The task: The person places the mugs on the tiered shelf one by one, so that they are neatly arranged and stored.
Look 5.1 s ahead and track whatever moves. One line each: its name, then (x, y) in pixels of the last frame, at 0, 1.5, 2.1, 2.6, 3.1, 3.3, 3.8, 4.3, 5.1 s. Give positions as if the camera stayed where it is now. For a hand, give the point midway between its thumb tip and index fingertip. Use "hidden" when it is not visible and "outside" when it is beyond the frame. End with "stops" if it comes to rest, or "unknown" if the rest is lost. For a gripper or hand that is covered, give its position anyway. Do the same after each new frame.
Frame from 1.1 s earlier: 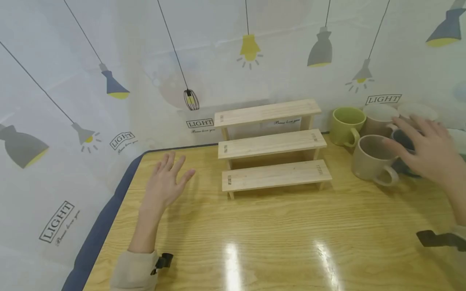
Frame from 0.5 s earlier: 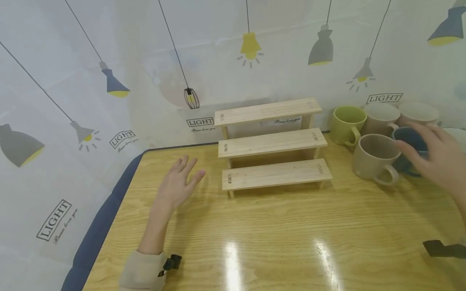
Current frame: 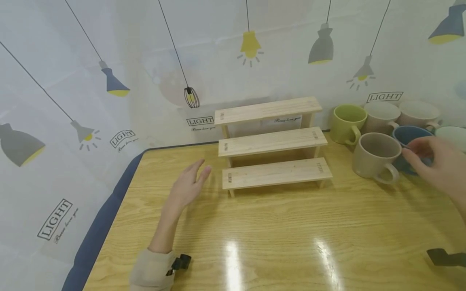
taupe ceramic mug: (376, 155) (375, 155) (375, 155) (376, 155) (383, 151) (384, 144) (373, 122) (342, 101) (284, 88)
left hand: (209, 162) (228, 171) stops
right hand: (399, 148) (376, 174) (379, 175) (383, 169) (393, 159) (398, 158) (395, 135) (365, 112) (309, 93)

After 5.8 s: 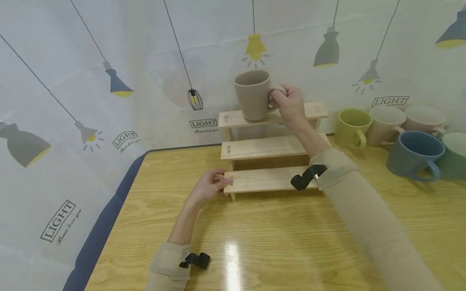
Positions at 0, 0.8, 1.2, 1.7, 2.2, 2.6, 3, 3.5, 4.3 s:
taupe ceramic mug: (253, 95) (241, 96) stops
right hand: (276, 99) (263, 98) (263, 95) (262, 94) (264, 95) (264, 95) (262, 96) (262, 92) (292, 88)

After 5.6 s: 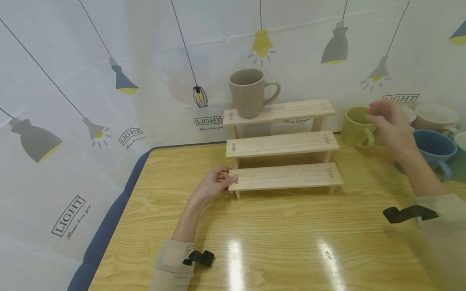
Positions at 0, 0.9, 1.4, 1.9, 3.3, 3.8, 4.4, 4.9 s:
yellow-green ceramic mug: (358, 126) (358, 126) (360, 125) (360, 125) hidden hidden (351, 82) (327, 80)
right hand: (363, 112) (364, 134) (356, 139) (357, 140) unknown

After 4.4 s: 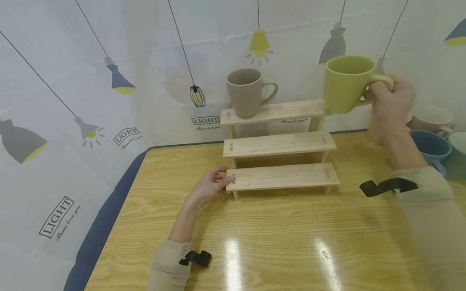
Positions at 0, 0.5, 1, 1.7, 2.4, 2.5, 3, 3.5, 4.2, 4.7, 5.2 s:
yellow-green ceramic mug: (348, 83) (325, 80) (312, 82) (307, 86) (307, 86) (306, 86) (303, 87) stops
right hand: (368, 93) (346, 85) (332, 86) (327, 89) (325, 85) (325, 85) (322, 85) (321, 85) (338, 80) (369, 86) (402, 101)

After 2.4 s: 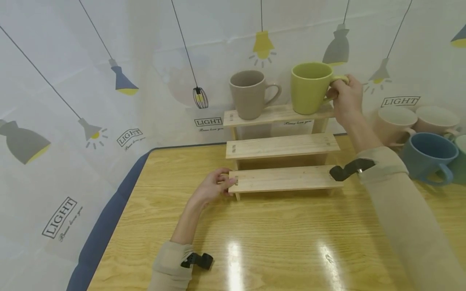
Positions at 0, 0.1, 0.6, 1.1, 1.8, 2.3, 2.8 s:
right hand: (329, 86) (328, 86) (325, 86) (324, 86) (342, 81) (373, 87) (407, 102)

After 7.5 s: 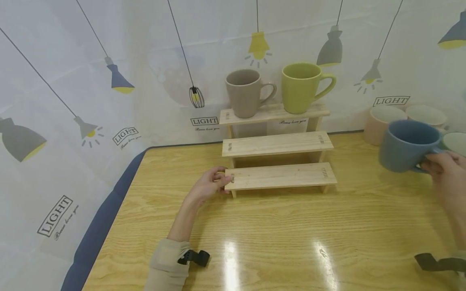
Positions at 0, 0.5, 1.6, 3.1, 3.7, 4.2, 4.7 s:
blue ceramic mug: hidden (377, 138) (294, 132) (251, 131) stops

